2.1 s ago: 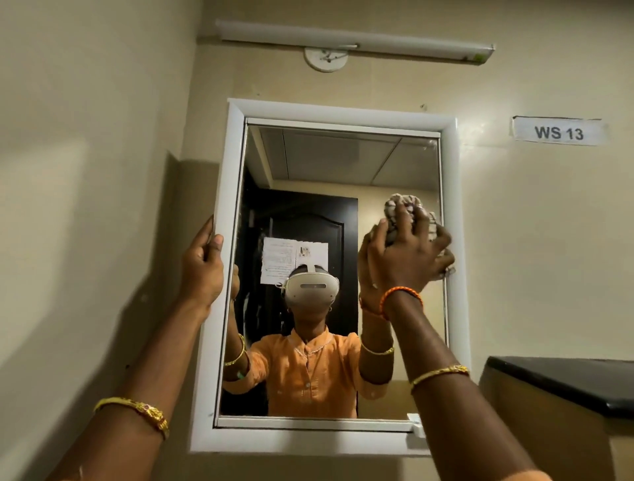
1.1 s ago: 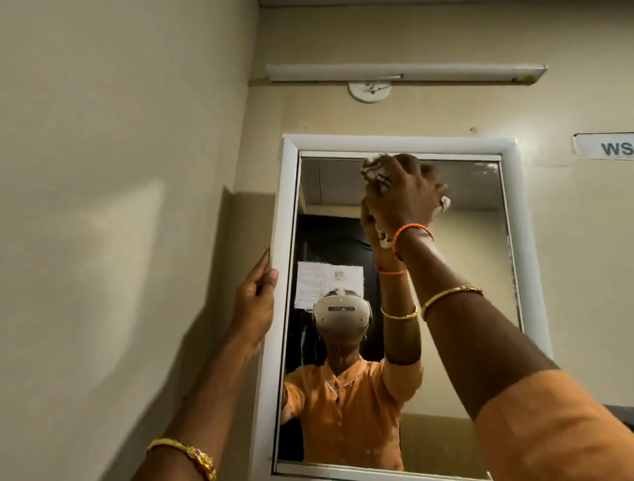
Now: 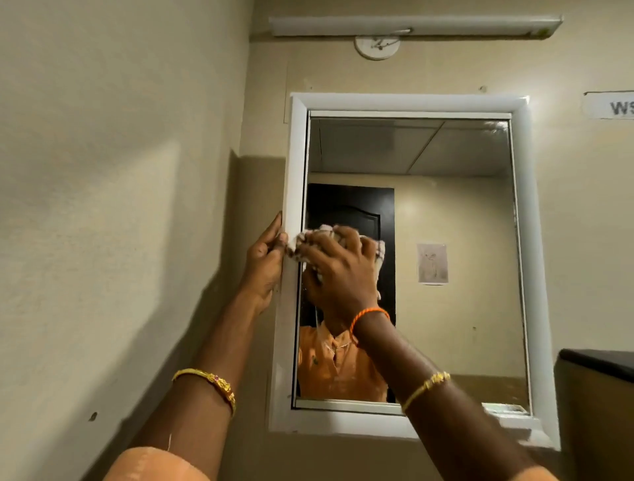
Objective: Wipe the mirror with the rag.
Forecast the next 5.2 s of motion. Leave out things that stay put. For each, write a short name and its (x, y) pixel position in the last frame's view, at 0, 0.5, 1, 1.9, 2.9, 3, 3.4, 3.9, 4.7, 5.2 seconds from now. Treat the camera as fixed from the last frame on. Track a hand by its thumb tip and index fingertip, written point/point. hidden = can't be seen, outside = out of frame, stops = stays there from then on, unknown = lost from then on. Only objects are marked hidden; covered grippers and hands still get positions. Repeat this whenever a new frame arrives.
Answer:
checkered cloth rag: (335, 248) (328, 228) (480, 199) (522, 269) (486, 264) (483, 264) (385, 249) (326, 286) (322, 347) (451, 311)
left hand: (286, 236)/(281, 215) (281, 256)/(282, 238) (284, 257)/(279, 240) (282, 261)/(277, 246) (281, 272)/(276, 252) (281, 272)/(276, 253) (282, 275)/(275, 256) (270, 276)/(293, 265) (270, 319)/(312, 331) (280, 326)/(280, 313)
right hand: (308, 271)/(304, 250) (297, 246)/(299, 216) (459, 199)/(465, 177) (494, 272)/(505, 249) (467, 265)/(481, 243) (470, 265)/(481, 242) (353, 251)/(368, 228) (293, 303)/(299, 272) (292, 358)/(293, 325) (424, 311)/(433, 289)

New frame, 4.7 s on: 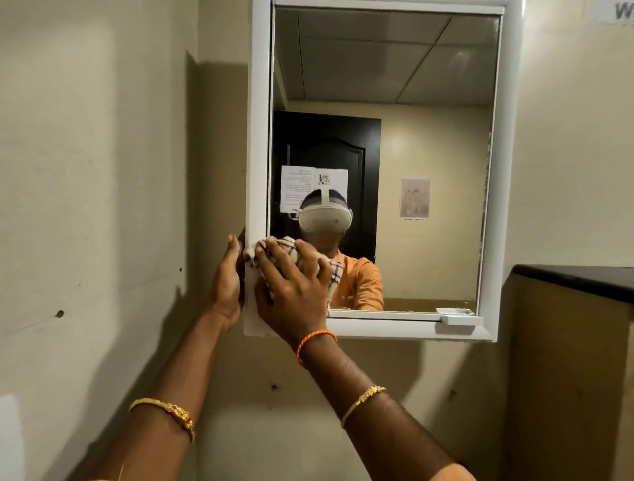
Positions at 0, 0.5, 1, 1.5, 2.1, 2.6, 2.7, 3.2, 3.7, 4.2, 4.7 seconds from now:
checkered cloth rag: (292, 263) (417, 227) (315, 257) (410, 280) (455, 266) (412, 318) (401, 330) (412, 313) (327, 361) (292, 274) (303, 311)
left hand: (241, 238)/(283, 248) (252, 244)/(253, 234) (251, 247)/(263, 242) (252, 247)/(251, 235) (251, 249)/(252, 236) (252, 250)/(257, 238) (251, 249)/(255, 235) (252, 252)/(251, 238) (253, 255)/(249, 240) (255, 259)/(252, 242) (250, 260)/(246, 244)
right hand: (264, 273)/(263, 243) (391, 228)/(402, 207) (284, 274)/(291, 238) (382, 291)/(380, 270) (440, 252)/(470, 234) (436, 276)/(445, 290) (408, 289)/(430, 302) (435, 267)/(449, 272) (340, 309)/(352, 296) (276, 241)/(282, 235) (285, 336)/(276, 311)

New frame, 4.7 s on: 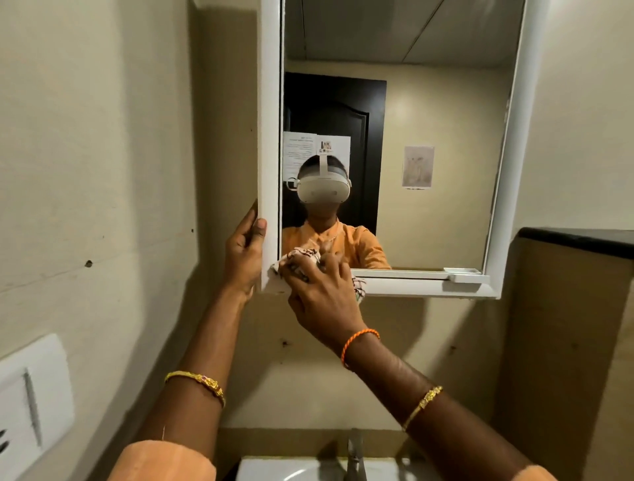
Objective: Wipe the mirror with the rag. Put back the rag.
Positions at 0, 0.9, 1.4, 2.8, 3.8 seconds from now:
checkered cloth rag: (315, 270) (353, 307) (364, 336) outside (612, 229)
left hand: (262, 220)/(256, 205) (275, 270)/(262, 245) (324, 313)/(350, 337) (613, 314)/(602, 292) (615, 213)/(577, 217)
right hand: (298, 293)/(289, 270) (326, 303)/(320, 301) (377, 297)/(359, 274) outside/(629, 283) outside/(618, 217)

